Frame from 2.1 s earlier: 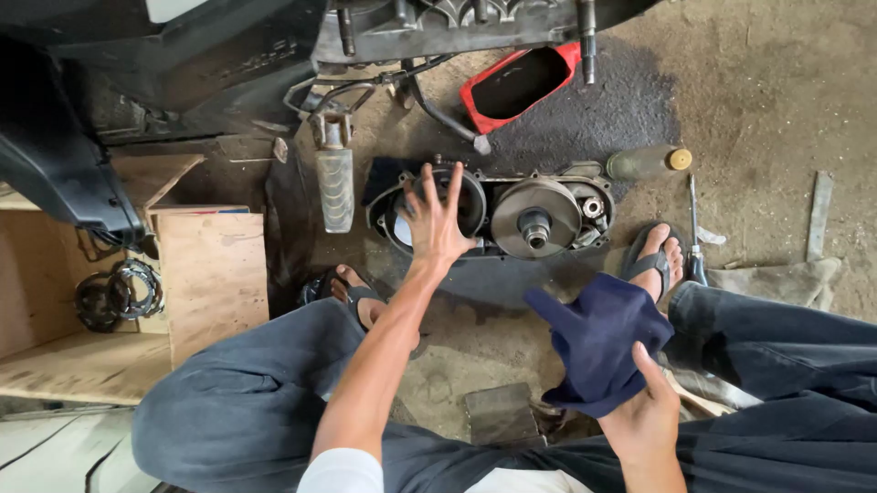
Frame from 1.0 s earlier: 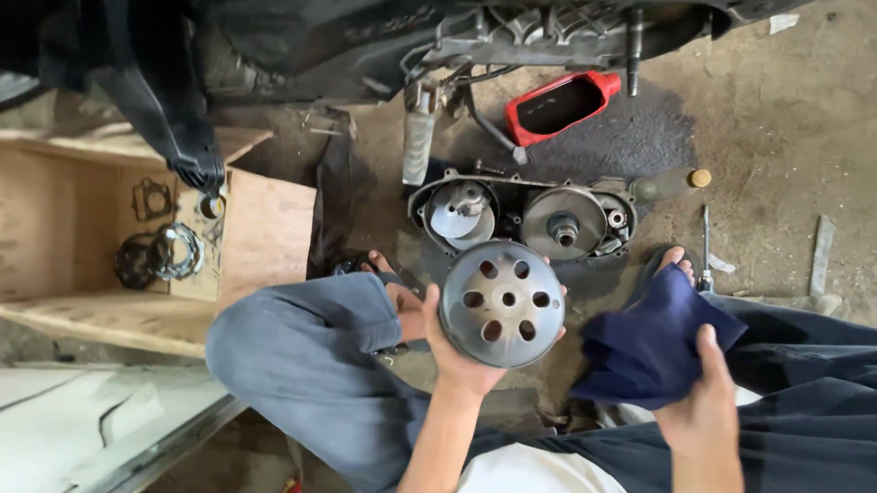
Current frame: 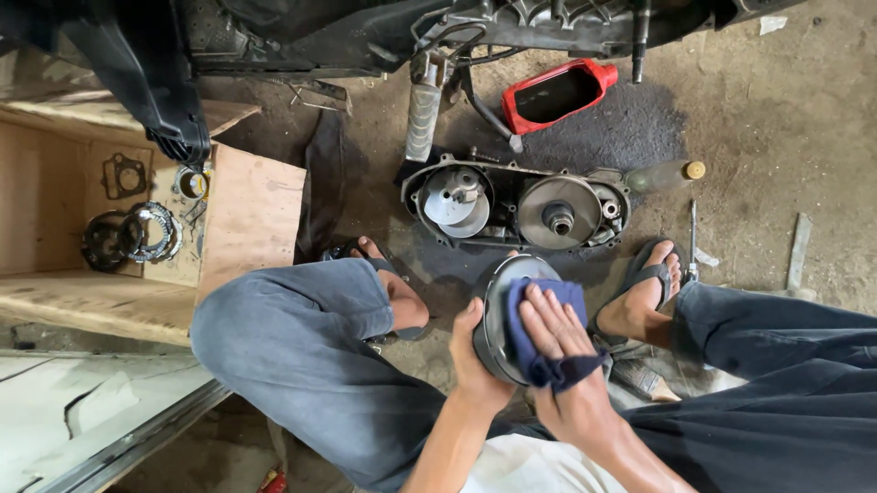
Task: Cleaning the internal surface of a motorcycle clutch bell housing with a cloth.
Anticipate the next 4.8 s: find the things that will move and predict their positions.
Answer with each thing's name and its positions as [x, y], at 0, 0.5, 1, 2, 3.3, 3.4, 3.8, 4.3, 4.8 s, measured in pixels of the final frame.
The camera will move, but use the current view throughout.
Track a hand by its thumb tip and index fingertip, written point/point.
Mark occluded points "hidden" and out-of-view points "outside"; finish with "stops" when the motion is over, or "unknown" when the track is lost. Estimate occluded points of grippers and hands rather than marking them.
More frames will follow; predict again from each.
round metal clutch bell with holes: [521, 319] [516, 311] [517, 312] [512, 330] [511, 348] [510, 332] [509, 336] [510, 344] [499, 328]
navy blue cloth: [551, 329] [517, 368] [530, 335] [521, 337] [530, 306] [520, 337] [517, 331] [560, 286] [562, 328]
left hand: [468, 302]/[527, 297] [466, 302]/[500, 273] [469, 304]/[506, 281] [461, 305]/[508, 304] [462, 305]/[503, 313] [459, 309]/[484, 324] [460, 315]/[496, 314] [448, 307]/[502, 298] [440, 300]/[504, 280]
right hand: [537, 371]/[521, 316] [501, 407]/[479, 366] [513, 382]/[485, 339] [517, 402]/[474, 355] [521, 368]/[495, 310] [501, 392]/[470, 348] [513, 396]/[467, 340] [552, 345]/[521, 275] [552, 371]/[531, 309]

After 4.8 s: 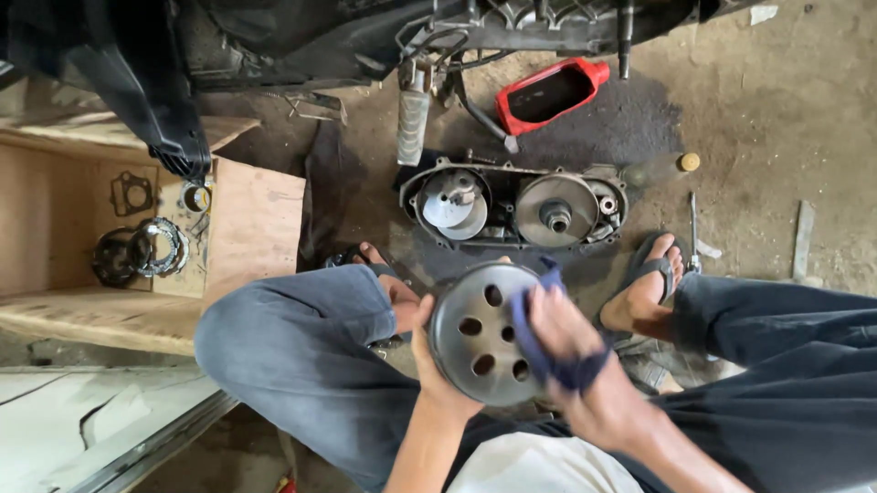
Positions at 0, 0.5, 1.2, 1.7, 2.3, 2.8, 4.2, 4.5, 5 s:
round metal clutch bell with holes: [493, 334] [497, 347] [503, 352] [516, 338] [518, 319] [490, 311] hidden hidden hidden
navy blue cloth: [554, 333] [520, 349] [529, 309] [529, 344] [545, 361] [554, 378] [561, 360] [572, 347] [555, 369]
left hand: [434, 308]/[497, 286] [438, 311]/[505, 284] [445, 318]/[501, 300] [460, 311]/[516, 295] [458, 298]/[511, 291] [418, 317]/[468, 267] unknown
right hand: [546, 376]/[522, 315] [525, 379]/[491, 326] [528, 361]/[504, 294] [526, 376]/[501, 330] [537, 415]/[508, 365] [533, 403]/[526, 357] [542, 382]/[528, 328] [553, 370]/[544, 314] [538, 388]/[525, 335]

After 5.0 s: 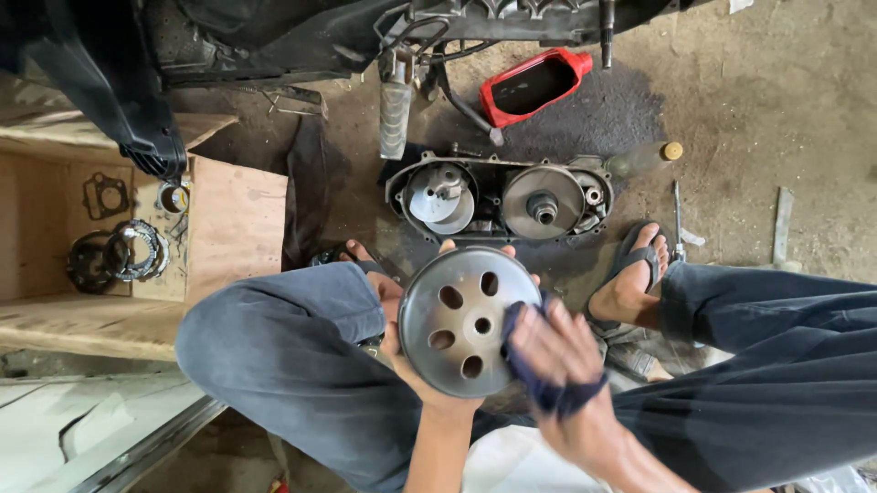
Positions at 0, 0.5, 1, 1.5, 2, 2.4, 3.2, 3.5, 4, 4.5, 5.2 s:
navy blue cloth: [548, 362] [550, 352] [607, 314] [541, 358] [560, 329] [553, 335] [555, 312] [549, 302] [540, 314] [534, 311] [525, 326]
right hand: [531, 381]/[516, 328] [525, 376]/[504, 330] [615, 346]/[623, 320] [535, 388]/[517, 338] [547, 360]/[528, 301] [539, 375]/[521, 320] [527, 349]/[508, 308] [527, 349]/[506, 297] [531, 368]/[503, 305] [515, 377]/[469, 322] [518, 385]/[465, 331]

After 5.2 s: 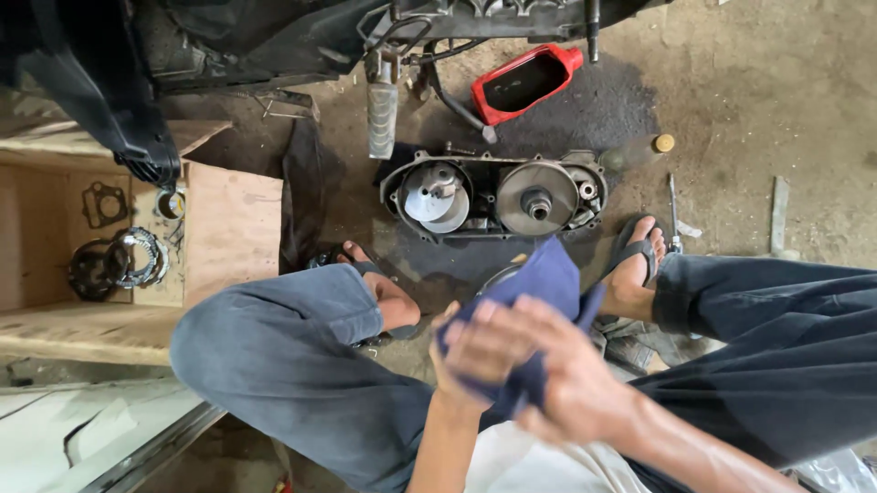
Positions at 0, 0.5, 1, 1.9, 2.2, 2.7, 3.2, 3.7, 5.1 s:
round metal clutch bell with holes: [504, 329] [503, 324] [493, 312] [496, 318] [500, 318] [495, 321] [490, 311] [488, 313] [484, 324]
navy blue cloth: [521, 323] [513, 339] [496, 383] [579, 349] [549, 375] [542, 374] [535, 386] [538, 375] [525, 318]
left hand: [447, 311]/[486, 301] [436, 305]/[498, 293] [420, 308]/[473, 279] [419, 306]/[472, 278] [423, 308]/[476, 278] [419, 309]/[471, 278] [414, 302]/[468, 270] [410, 304]/[472, 269] [414, 324]/[470, 294]
right hand: [515, 382]/[460, 329] [493, 409]/[449, 354] [487, 433]/[461, 386] [564, 376]/[541, 333] [547, 398]/[525, 357] [536, 401]/[504, 356] [530, 410]/[493, 374] [533, 407]/[498, 362] [493, 366]/[471, 305]

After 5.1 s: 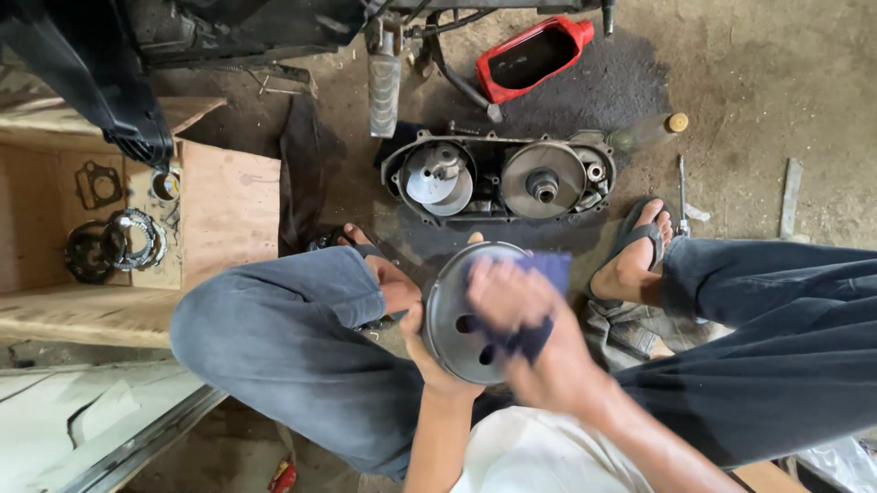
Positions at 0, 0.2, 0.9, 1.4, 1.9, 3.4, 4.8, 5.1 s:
round metal clutch bell with holes: [485, 312] [497, 324] [508, 319] [555, 313] [506, 299] [495, 320] [496, 313] [491, 299]
navy blue cloth: [526, 304] [524, 300] [536, 305] [579, 268] [531, 366] [544, 339] [520, 302] [517, 275]
left hand: [414, 312]/[470, 282] [428, 314]/[475, 291] [458, 294]/[505, 253] [596, 371]/[525, 264] [475, 343]/[503, 337] [434, 342]/[473, 302] [430, 314]/[478, 272] [427, 284]/[486, 250]
right hand: [494, 352]/[472, 292] [509, 347]/[485, 288] [517, 342]/[498, 283] [586, 287]/[555, 239] [515, 414]/[488, 368] [530, 366]/[519, 318] [499, 344]/[478, 290] [505, 324]/[479, 266]

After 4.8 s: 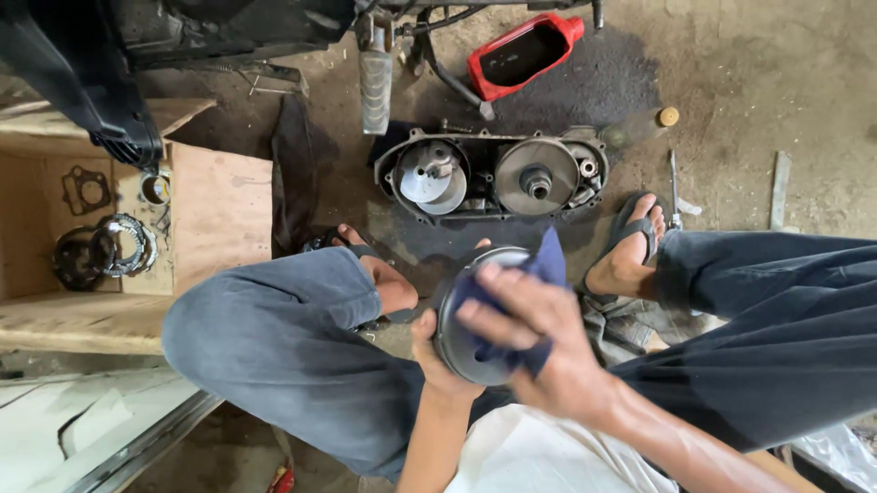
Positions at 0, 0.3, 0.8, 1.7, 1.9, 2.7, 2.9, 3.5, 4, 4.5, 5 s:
round metal clutch bell with holes: [493, 315] [489, 302] [469, 277] [459, 282] [457, 280] [460, 276] [457, 280] [466, 286] [466, 289] [472, 287] [470, 278]
navy blue cloth: [518, 304] [514, 277] [515, 307] [549, 303] [527, 328] [496, 324] [495, 313] [558, 257] [503, 267] [499, 244] [503, 293]
left hand: [427, 318]/[475, 275] [424, 287]/[483, 253] [397, 284]/[458, 227] [382, 276]/[448, 222] [382, 275]/[442, 231] [388, 279]/[433, 248] [388, 280]/[433, 249] [390, 271]/[438, 254] [389, 267]/[446, 249] [409, 268]/[459, 247] [412, 261]/[462, 240]
right hand: [497, 347]/[476, 293] [503, 327]/[477, 269] [535, 337]/[507, 290] [529, 345]/[506, 300] [528, 361]/[509, 312] [501, 382]/[459, 325] [502, 362]/[456, 311] [560, 269]/[545, 230] [501, 323]/[469, 274] [512, 282]/[479, 241] [524, 324]/[481, 290]

